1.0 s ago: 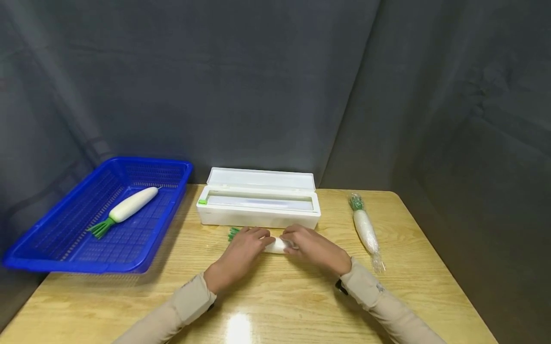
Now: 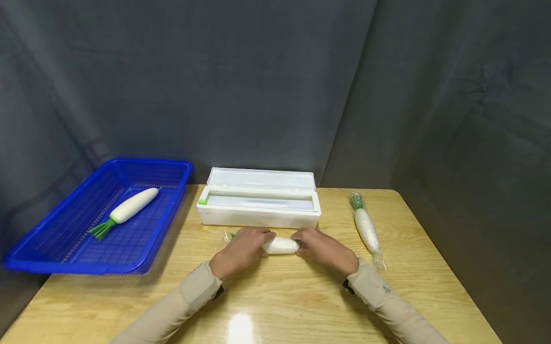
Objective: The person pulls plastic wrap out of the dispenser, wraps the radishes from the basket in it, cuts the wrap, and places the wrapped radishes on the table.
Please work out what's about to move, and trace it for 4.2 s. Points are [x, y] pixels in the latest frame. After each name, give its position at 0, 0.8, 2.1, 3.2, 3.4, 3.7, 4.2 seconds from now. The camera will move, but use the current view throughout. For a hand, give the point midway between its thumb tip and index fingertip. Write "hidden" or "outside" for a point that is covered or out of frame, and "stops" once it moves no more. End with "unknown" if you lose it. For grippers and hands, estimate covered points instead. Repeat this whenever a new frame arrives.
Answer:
left hand: [273, 250] [272, 246] [265, 244] [251, 248] [248, 243] [239, 239] [239, 242]
right hand: [299, 255] [302, 255] [307, 252] [286, 255] stops

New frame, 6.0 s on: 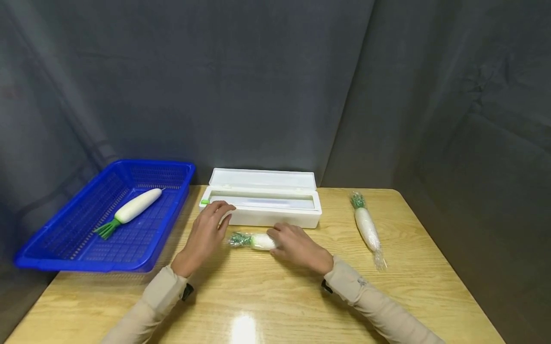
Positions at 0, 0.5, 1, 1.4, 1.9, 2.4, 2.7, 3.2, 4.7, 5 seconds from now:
white radish in plastic wrap: [263, 242] [272, 241] [282, 235] [296, 228] [327, 211] [352, 205] [369, 205] [383, 213] [381, 225] [381, 225]
left hand: [234, 214] [220, 205] [217, 204] [217, 204] [217, 204] [217, 205] [217, 205] [217, 205] [227, 204] [227, 204]
right hand: [275, 249] [285, 249] [290, 240] [303, 231] [334, 216] [358, 213] [376, 212] [390, 223] [330, 206] [311, 209]

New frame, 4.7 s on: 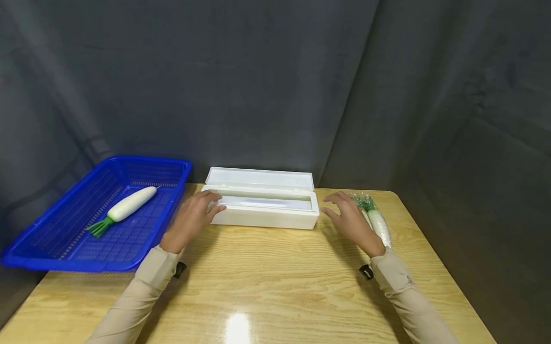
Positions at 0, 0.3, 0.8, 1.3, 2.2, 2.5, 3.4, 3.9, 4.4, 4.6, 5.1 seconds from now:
left hand: [223, 204] [223, 204] [223, 202] [223, 200] [222, 198] [222, 197] [216, 197] [215, 195] [213, 193] stops
right hand: [327, 206] [308, 209] [297, 213] [297, 208] [296, 205] [298, 206] [302, 210] [303, 208] [305, 207] [306, 207] [309, 204]

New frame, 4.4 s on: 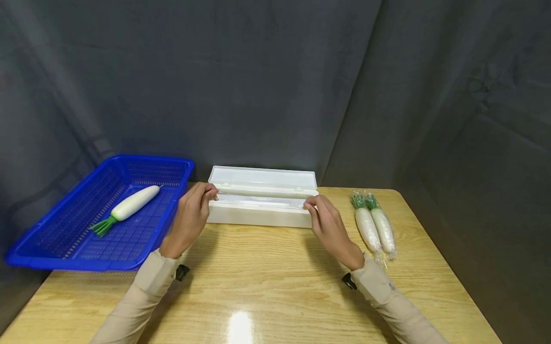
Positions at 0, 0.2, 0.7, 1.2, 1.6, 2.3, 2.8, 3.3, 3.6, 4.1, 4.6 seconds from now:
clear plastic wrap sheet: [261, 199] [260, 199] [261, 198] [261, 197] [261, 197] [262, 196] [262, 196] [261, 196] [261, 197] [261, 226] [261, 241]
left hand: [215, 192] [215, 192] [212, 189] [209, 187] [206, 184] [204, 180] [201, 180] [199, 181] [200, 182] [219, 227] [223, 259]
right hand: [308, 206] [309, 206] [312, 203] [315, 203] [318, 203] [323, 203] [324, 200] [324, 200] [324, 202] [307, 244] [302, 273]

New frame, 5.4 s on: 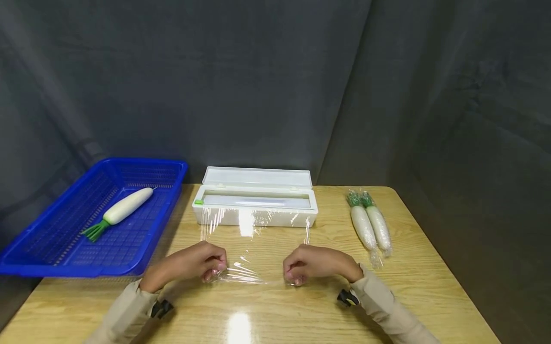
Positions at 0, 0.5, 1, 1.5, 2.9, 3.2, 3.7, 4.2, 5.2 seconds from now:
left hand: [223, 274] [224, 279] [220, 297] [225, 287] [234, 249] [229, 233] [219, 218] [212, 211] [204, 202]
right hand: [292, 283] [292, 288] [294, 301] [288, 292] [296, 224] [301, 217] [306, 210] [308, 207] [311, 208]

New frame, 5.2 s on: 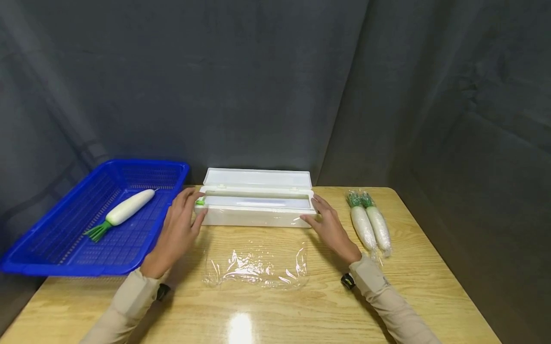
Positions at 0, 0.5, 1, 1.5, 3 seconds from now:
left hand: [204, 203] [193, 197] [171, 191] [152, 186] [120, 179]

